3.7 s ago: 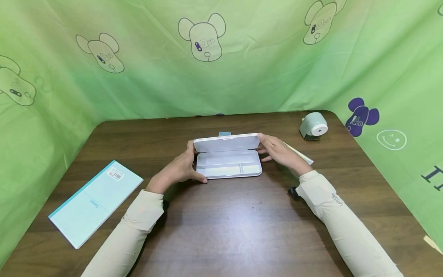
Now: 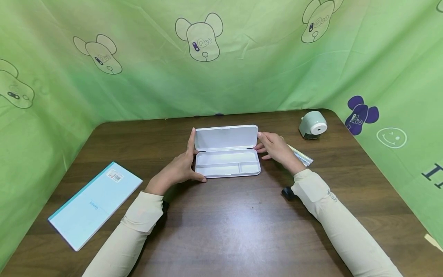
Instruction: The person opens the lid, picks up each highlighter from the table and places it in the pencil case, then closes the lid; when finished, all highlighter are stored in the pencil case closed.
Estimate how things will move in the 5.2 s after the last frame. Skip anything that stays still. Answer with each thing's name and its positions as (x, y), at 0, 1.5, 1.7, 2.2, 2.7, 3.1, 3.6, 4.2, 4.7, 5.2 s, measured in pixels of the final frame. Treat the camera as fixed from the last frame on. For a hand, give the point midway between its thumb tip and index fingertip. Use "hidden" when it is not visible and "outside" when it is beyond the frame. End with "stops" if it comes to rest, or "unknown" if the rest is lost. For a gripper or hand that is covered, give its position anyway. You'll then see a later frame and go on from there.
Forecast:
right hand: (260, 135) (259, 136) (260, 135) (272, 135) (296, 138) (318, 148) (314, 154) (313, 155) stops

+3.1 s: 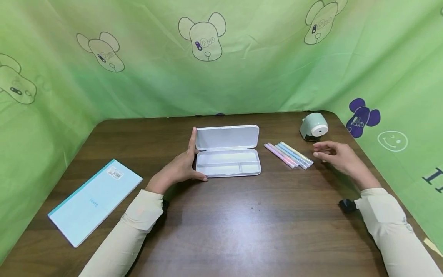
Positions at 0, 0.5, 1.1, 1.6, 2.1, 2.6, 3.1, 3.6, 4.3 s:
yellow highlighter: (297, 152) (297, 152) (297, 152) (297, 152) (297, 152) (298, 148) (289, 147) (273, 149) (255, 149)
right hand: (319, 150) (315, 155) (313, 157) (314, 158) (314, 159) (316, 155) (309, 152) (292, 152) (273, 150)

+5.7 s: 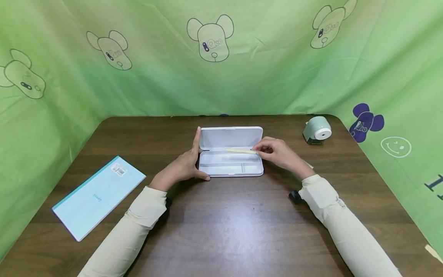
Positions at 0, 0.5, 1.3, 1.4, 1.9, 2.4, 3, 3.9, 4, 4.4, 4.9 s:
yellow highlighter: (242, 151) (237, 153) (231, 155) (228, 155) (220, 157) (220, 162) stops
right hand: (259, 152) (256, 154) (248, 155) (245, 155) (237, 156) (235, 156) (235, 155) (238, 155) (240, 156) (256, 154) (278, 154)

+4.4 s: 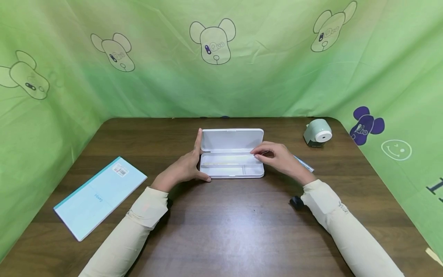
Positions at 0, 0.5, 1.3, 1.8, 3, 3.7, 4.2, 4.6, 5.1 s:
blue highlighter: (302, 163) (302, 163) (302, 163) (302, 163) (296, 159) (297, 156) (295, 152) (285, 152) (273, 153)
right hand: (257, 156) (279, 155) (313, 158) (314, 162) (312, 167) (314, 163) (313, 159) (304, 158) (290, 157)

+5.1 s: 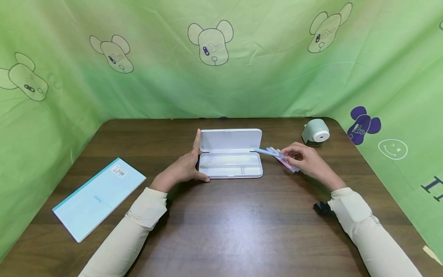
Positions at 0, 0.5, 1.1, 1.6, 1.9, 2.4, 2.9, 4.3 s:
blue highlighter: (271, 153) (255, 153) (235, 154) (222, 157) stops
right hand: (288, 157) (271, 156) (253, 156) (238, 157) (236, 157) (236, 156) (237, 156) (308, 160)

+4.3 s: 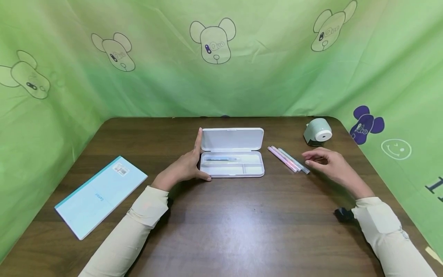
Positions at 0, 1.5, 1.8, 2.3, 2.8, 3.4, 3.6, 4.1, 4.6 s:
pale green highlighter: (294, 160) (293, 160) (294, 156) (280, 153) (265, 154) (241, 152) (234, 154) (223, 159) (222, 160)
right hand: (310, 160) (309, 166) (311, 163) (298, 158) (281, 157) (260, 155) (254, 156) (241, 157) (237, 154)

